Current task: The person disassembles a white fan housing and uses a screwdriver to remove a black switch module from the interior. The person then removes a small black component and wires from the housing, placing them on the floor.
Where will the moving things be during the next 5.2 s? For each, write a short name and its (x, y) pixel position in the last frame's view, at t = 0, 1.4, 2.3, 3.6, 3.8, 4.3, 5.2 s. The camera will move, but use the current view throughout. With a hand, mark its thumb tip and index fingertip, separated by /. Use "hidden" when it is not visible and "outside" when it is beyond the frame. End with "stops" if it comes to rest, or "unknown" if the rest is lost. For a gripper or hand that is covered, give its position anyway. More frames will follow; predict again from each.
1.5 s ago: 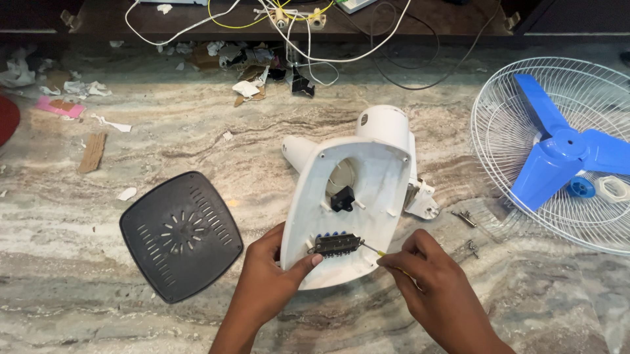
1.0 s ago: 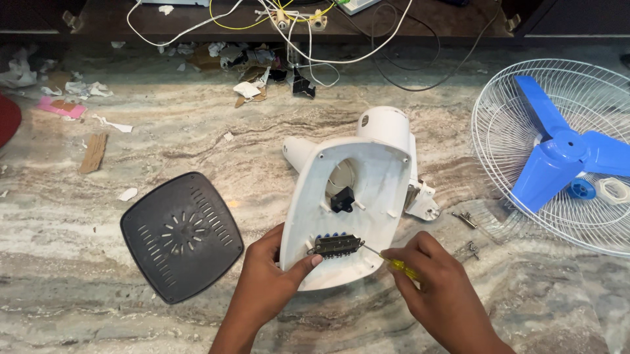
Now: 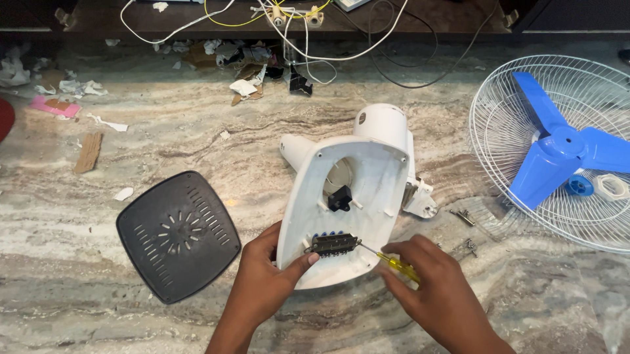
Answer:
white fan base housing: (344, 210) (348, 211) (345, 208) (344, 210) (345, 209) (347, 211) (362, 221)
yellow-handled screwdriver: (391, 262) (402, 262) (404, 262) (400, 265) (405, 259) (385, 289) (374, 294)
black switch module with blue buttons: (334, 244) (338, 246) (338, 244) (336, 245) (337, 244) (339, 247) (347, 257)
small black capacitor with wires: (340, 200) (345, 200) (342, 196) (341, 199) (341, 197) (343, 199) (359, 212)
left hand: (317, 259)/(307, 225) (318, 258)/(307, 225) (316, 256)/(307, 226) (315, 258)/(306, 224) (315, 257)/(307, 228) (319, 259)/(309, 228) (327, 268)/(323, 237)
right hand: (387, 271)/(386, 254) (394, 269)/(395, 255) (395, 265)/(398, 253) (391, 269)/(393, 258) (398, 264)/(399, 253) (379, 295)/(367, 261) (370, 302)/(369, 274)

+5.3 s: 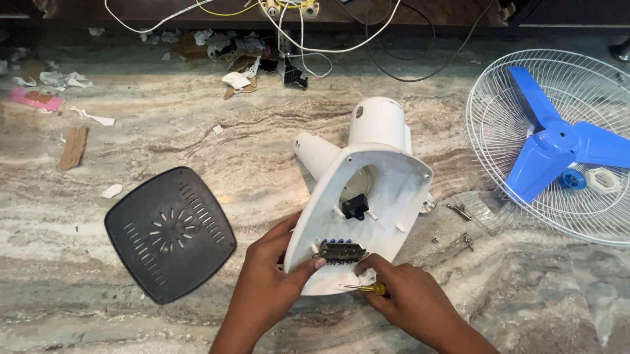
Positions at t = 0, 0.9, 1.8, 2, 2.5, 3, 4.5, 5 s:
white fan base housing: (357, 215) (357, 216) (316, 192) (308, 191) (310, 191) (311, 194) (312, 216) (322, 212)
yellow-handled screwdriver: (368, 288) (367, 288) (493, 218) (468, 228) (462, 229) (454, 226) (315, 285) (301, 281)
black switch module with blue buttons: (342, 253) (341, 252) (320, 234) (316, 232) (317, 232) (317, 235) (309, 280) (292, 270)
small black capacitor with wires: (355, 206) (355, 207) (318, 179) (312, 177) (313, 177) (313, 180) (310, 206) (318, 205)
left hand: (322, 263)/(318, 226) (323, 263)/(317, 228) (293, 246)/(284, 236) (291, 247)/(281, 232) (290, 248)/(282, 233) (291, 249)/(281, 237) (285, 286)/(285, 257) (291, 278)/(285, 247)
right hand: (362, 296)/(361, 268) (365, 296)/(362, 269) (479, 227)/(485, 221) (459, 240)/(461, 230) (455, 243)/(457, 230) (448, 238)/(449, 229) (328, 303)/(322, 273) (314, 301)/(306, 266)

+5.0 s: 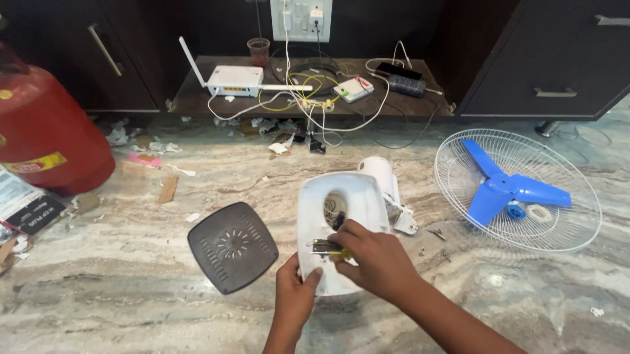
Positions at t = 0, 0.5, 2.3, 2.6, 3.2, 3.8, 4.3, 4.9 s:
white fan base housing: (341, 226) (318, 220) (296, 216) (300, 220) (350, 248) (357, 255) (365, 259) (345, 253)
yellow-handled screwdriver: (333, 253) (320, 248) hidden (472, 312) (402, 297) (384, 303) (382, 306) (412, 283)
black switch module with blue buttons: (328, 246) (311, 242) (313, 237) (314, 246) (361, 278) (363, 284) (367, 287) (356, 280)
small black capacitor with wires: (338, 221) (318, 211) (293, 205) (295, 209) (345, 238) (351, 243) (360, 249) (342, 242)
left hand: (321, 269)/(316, 251) (308, 262)/(303, 251) (303, 259)/(291, 245) (309, 258)/(291, 247) (350, 286)/(333, 273) (359, 296)/(340, 279) (365, 299)/(345, 279) (348, 291)/(331, 280)
right hand: (340, 265)/(336, 243) (326, 252)/(313, 233) (502, 334)/outside (462, 315)/(466, 333) (381, 299)/(381, 267) (386, 299)/(378, 275) (390, 302)/(378, 278) (383, 291)/(385, 260)

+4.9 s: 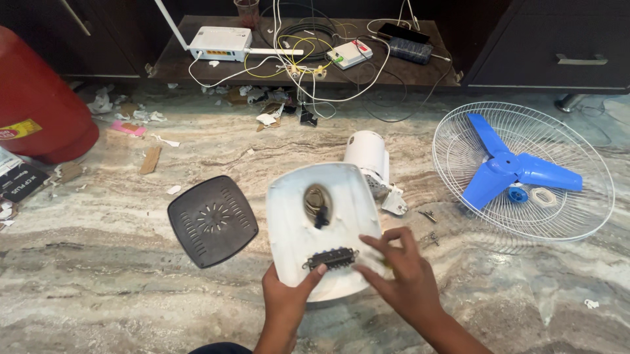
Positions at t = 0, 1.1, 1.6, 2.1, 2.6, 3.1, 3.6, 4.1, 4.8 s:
white fan base housing: (324, 230) (346, 245) (344, 242) (308, 229) (304, 218) (304, 218) (304, 218) (282, 193) (294, 203)
yellow-handled screwdriver: (388, 264) (367, 286) (369, 279) (385, 263) (451, 224) (468, 244) (411, 257) (364, 268) (376, 267)
black switch module with blue buttons: (331, 259) (340, 270) (341, 268) (311, 251) (314, 233) (314, 233) (314, 233) (293, 219) (303, 246)
small black capacitor with wires: (321, 218) (342, 234) (340, 231) (306, 219) (298, 205) (298, 205) (298, 205) (281, 186) (296, 203)
left hand: (323, 269)/(308, 257) (332, 276)/(322, 264) (335, 275)/(320, 261) (284, 249)/(275, 250) (258, 183)/(244, 165) (225, 224)/(243, 209) (281, 257)/(261, 247) (276, 219)/(278, 220) (261, 232)/(265, 229)
right hand: (358, 271)/(361, 240) (361, 288)/(357, 263) (364, 280)/(357, 259) (369, 256)/(364, 251) (462, 196)/(435, 185) (473, 219)/(448, 208) (420, 288)/(420, 295) (347, 263)/(349, 261) (351, 263)/(352, 239)

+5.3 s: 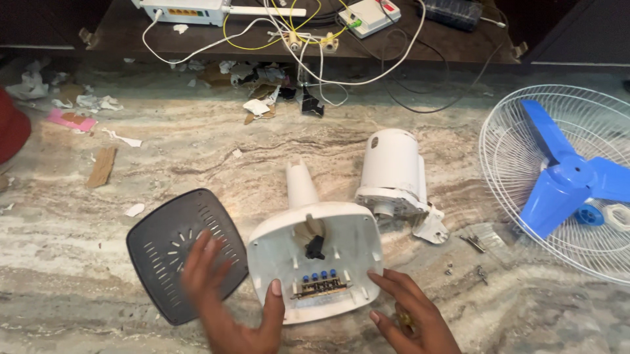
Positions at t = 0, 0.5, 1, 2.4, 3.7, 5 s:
white fan base housing: (315, 260) (334, 267) (334, 261) (326, 258) (325, 254) (321, 254)
yellow-handled screwdriver: (405, 319) (414, 312) (411, 309) (407, 310) (407, 311) (537, 271)
small black capacitor with wires: (315, 248) (323, 251) (331, 254) (340, 260) (345, 264) (338, 265)
left hand: (273, 289)/(232, 259) (312, 274)/(323, 234) (329, 269)/(324, 243) (334, 274)/(338, 246) (336, 276)/(339, 249) (334, 279)/(334, 252)
right hand: (378, 315)/(373, 279) (387, 311)/(378, 281) (386, 314)/(378, 274) (382, 315)/(374, 276) (381, 317)/(373, 278) (508, 269)/(497, 260)

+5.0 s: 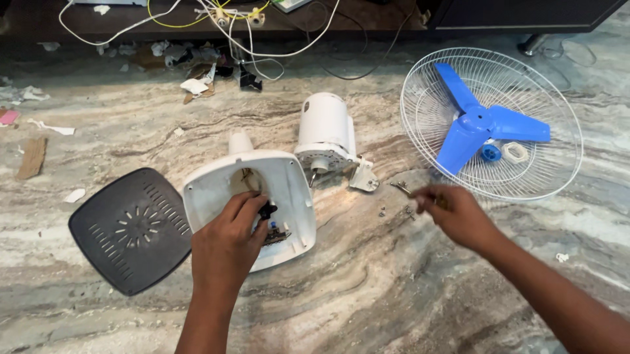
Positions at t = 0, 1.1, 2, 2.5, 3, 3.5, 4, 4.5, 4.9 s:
white fan base housing: (250, 208) (250, 208) (250, 208) (250, 208) (250, 208) (250, 208) (250, 208) (250, 208) (265, 207)
yellow-handled screwdriver: (439, 200) (393, 202) (329, 224) (323, 226) (317, 230) stops
small black capacitor with wires: (267, 209) (271, 207) (267, 214) (271, 217) (275, 219) (276, 218) (276, 215) (276, 215) (278, 210)
left hand: (266, 225)/(263, 199) (271, 222)/(265, 196) (266, 224)/(260, 203) (268, 225)/(263, 206) (266, 225)/(262, 207) (267, 224)/(263, 205) (266, 218)/(263, 208) (196, 197)/(168, 178) (216, 196)/(234, 202)
right hand: (417, 202)/(411, 197) (382, 207)/(382, 202) (295, 227)/(297, 218) (292, 229)/(291, 222) (290, 228)/(287, 221) (289, 225)/(288, 220) (289, 224)/(288, 214) (290, 223)/(290, 214) (292, 221)/(293, 211)

